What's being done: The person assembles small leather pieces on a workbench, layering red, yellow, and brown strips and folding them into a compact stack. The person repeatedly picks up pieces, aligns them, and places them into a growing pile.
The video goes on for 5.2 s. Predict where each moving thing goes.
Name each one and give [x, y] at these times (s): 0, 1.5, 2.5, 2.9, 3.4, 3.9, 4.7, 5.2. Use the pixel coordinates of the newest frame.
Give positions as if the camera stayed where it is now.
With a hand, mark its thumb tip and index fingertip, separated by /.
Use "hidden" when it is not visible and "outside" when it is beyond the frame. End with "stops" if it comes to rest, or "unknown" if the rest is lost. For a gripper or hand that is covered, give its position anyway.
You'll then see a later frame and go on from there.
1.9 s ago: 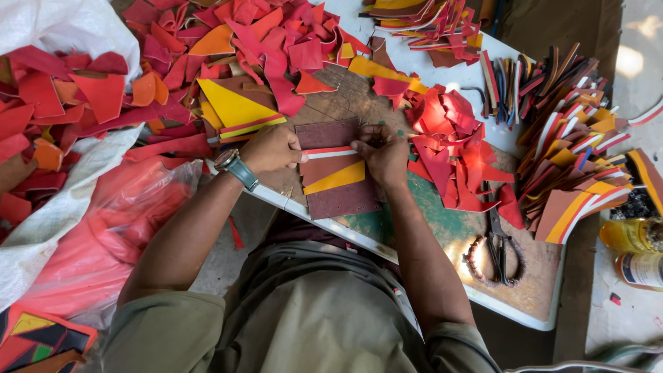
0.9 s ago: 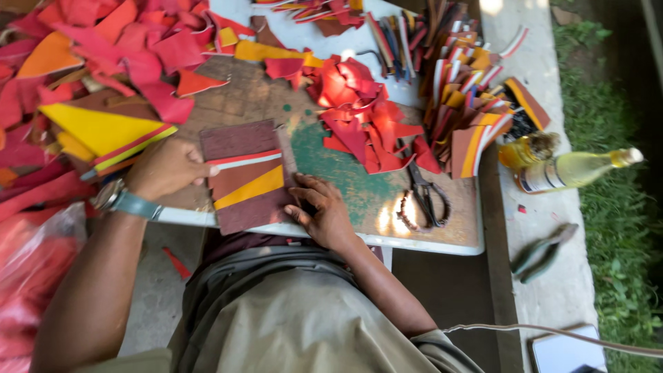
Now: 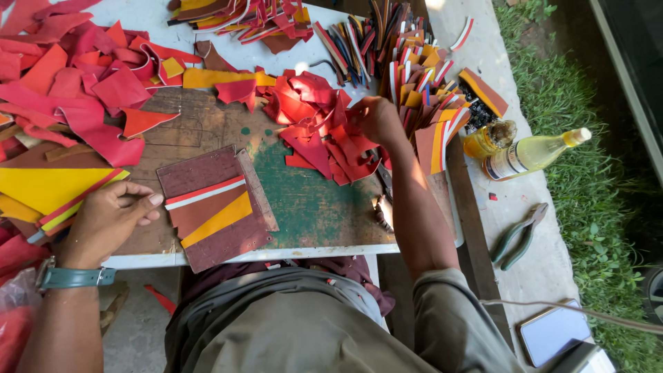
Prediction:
small rectangular red leather strip: hidden [369, 145] [263, 192] [255, 193] [252, 194] [252, 192] [255, 194] [258, 195]
left hand: [157, 197]/[153, 195] [154, 198]/[151, 195] [228, 207]/[234, 188] [229, 211]/[239, 193] [231, 212]/[243, 191] [232, 214]/[239, 189] [228, 215]/[237, 188] [231, 219]/[241, 195]
right hand: [356, 120]/[352, 112] [381, 161]/[370, 142] [275, 182]/[270, 182] [259, 217]/[257, 197] [257, 217]/[259, 194] [258, 212]/[261, 189] [258, 187]/[266, 179] [257, 181]/[266, 179]

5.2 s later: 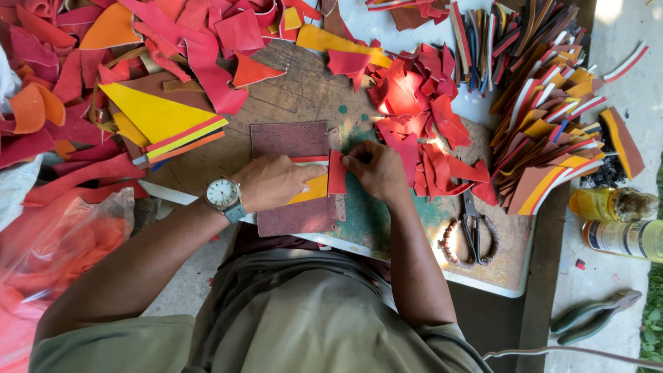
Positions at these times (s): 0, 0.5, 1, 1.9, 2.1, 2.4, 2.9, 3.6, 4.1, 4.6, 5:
small rectangular red leather strip: [337, 172] [339, 178] [339, 178] [335, 171] [336, 172] [356, 193] [416, 229] stops
small red leather wedge: hidden hidden hidden hidden hidden hidden hidden hidden [465, 99] [488, 111] [488, 123]
left hand: [305, 190]/[323, 168] [306, 191]/[322, 174] [312, 195]/[324, 177] [311, 214]/[324, 178] [310, 217]/[323, 180] [314, 206]/[329, 179] [313, 208]/[330, 185] [318, 206]/[330, 187] [318, 205]/[330, 186] [314, 205]/[328, 182] [313, 200]/[330, 181]
right hand: [343, 159]/[351, 159] [349, 217]/[347, 196] [347, 215]/[345, 192] [337, 195]/[335, 155] [341, 191]/[345, 154] [358, 190]/[366, 180] [420, 218]/[434, 214] [448, 116]/[474, 101] [463, 111]/[474, 91] [501, 122]/[504, 113] [492, 124]/[500, 122]

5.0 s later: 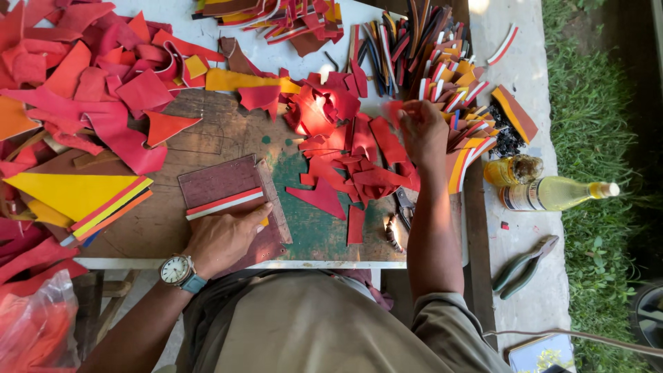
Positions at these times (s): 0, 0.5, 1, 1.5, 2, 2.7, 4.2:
long red leather piece with jagged edge: [387, 140] [387, 140] [377, 128] [366, 130] [269, 201] [270, 202] [264, 207]
small red leather wedge: [395, 111] [407, 116] hidden hidden hidden hidden hidden
left hand: [255, 227]/[267, 204] [258, 231]/[255, 197] [257, 225]/[254, 196] [255, 227]/[254, 197] [253, 228]/[252, 196] [236, 213]/[240, 195] [82, 192]/[132, 177]
right hand: [398, 111]/[405, 107] [394, 118]/[395, 112] [371, 126]/[384, 132] [371, 122]/[375, 120] [277, 192]/[281, 185] [273, 183]/[277, 174] [305, 144]/[292, 144]

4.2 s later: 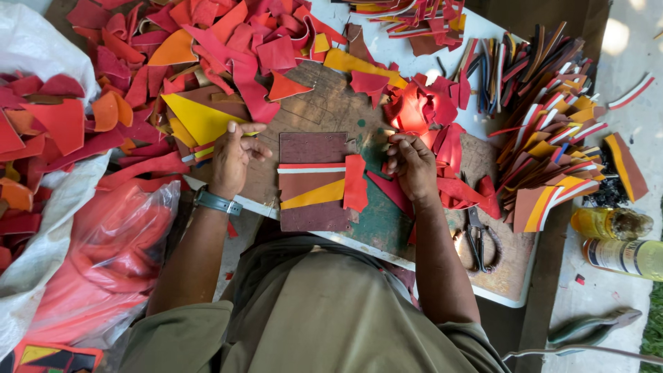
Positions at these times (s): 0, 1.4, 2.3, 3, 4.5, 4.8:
yellow triangular leather panel with stripes: [202, 121] [202, 121] [202, 121] [199, 109] [191, 108] [191, 108]
long wavy crimson leather scrap: [253, 94] [253, 94] [253, 94] [217, 37] hidden hidden
left hand: [229, 125]/[260, 128] [240, 122]/[261, 126] [254, 131]/[270, 135] [276, 97]/[262, 61] [281, 103]/[274, 79] [286, 193]/[268, 161]
right hand: [405, 141]/[394, 138] [400, 144]/[392, 140] [396, 147]/[389, 142] [398, 147]/[392, 141] [381, 150]/[379, 146] [373, 166]/[378, 158]

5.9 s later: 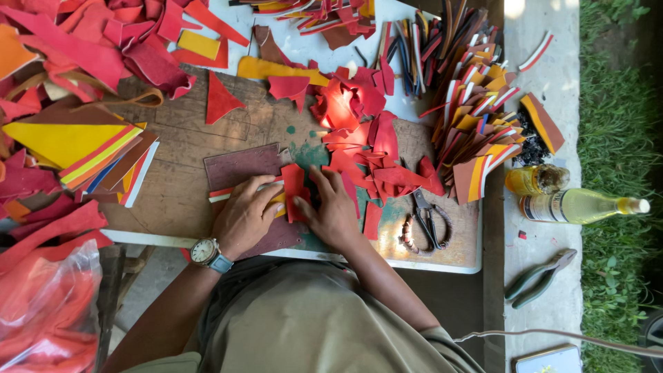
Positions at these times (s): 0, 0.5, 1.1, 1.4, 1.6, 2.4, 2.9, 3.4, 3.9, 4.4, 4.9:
long red leather piece with jagged edge: [295, 193] [361, 204] stops
tapered red leather scrap: hidden hidden hidden hidden hidden hidden hidden [361, 107] [334, 133] [295, 188] [292, 189]
dark crimson leather scrap: hidden hidden [404, 157] [377, 175] [386, 176] [379, 163] [375, 179] stops
left hand: [280, 206]/[281, 185] [283, 209]/[283, 189] [297, 180]/[296, 168] [359, 105]/[354, 97] [372, 116]/[366, 103] [323, 74]/[326, 62] [357, 115]/[353, 98] [362, 121]/[371, 97] [336, 119]/[346, 96] [273, 207]/[274, 197] [286, 207]/[282, 191]
right hand: [298, 201]/[315, 169] [356, 171]/[365, 158] [413, 170]/[417, 158] [379, 190]/[381, 175] [390, 175]/[403, 157] [388, 160]/[388, 156] [392, 157]/[402, 141] [358, 118]/[373, 104] [353, 150]/[362, 133] [301, 209]/[297, 173] [298, 211]/[286, 174]

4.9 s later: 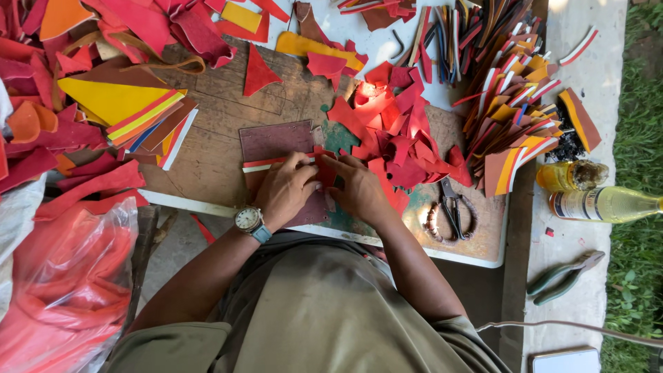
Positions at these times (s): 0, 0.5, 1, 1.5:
right hand: [328, 191]/[322, 152] [329, 181]/[334, 147] [331, 186]/[335, 151] [329, 180]/[341, 154]

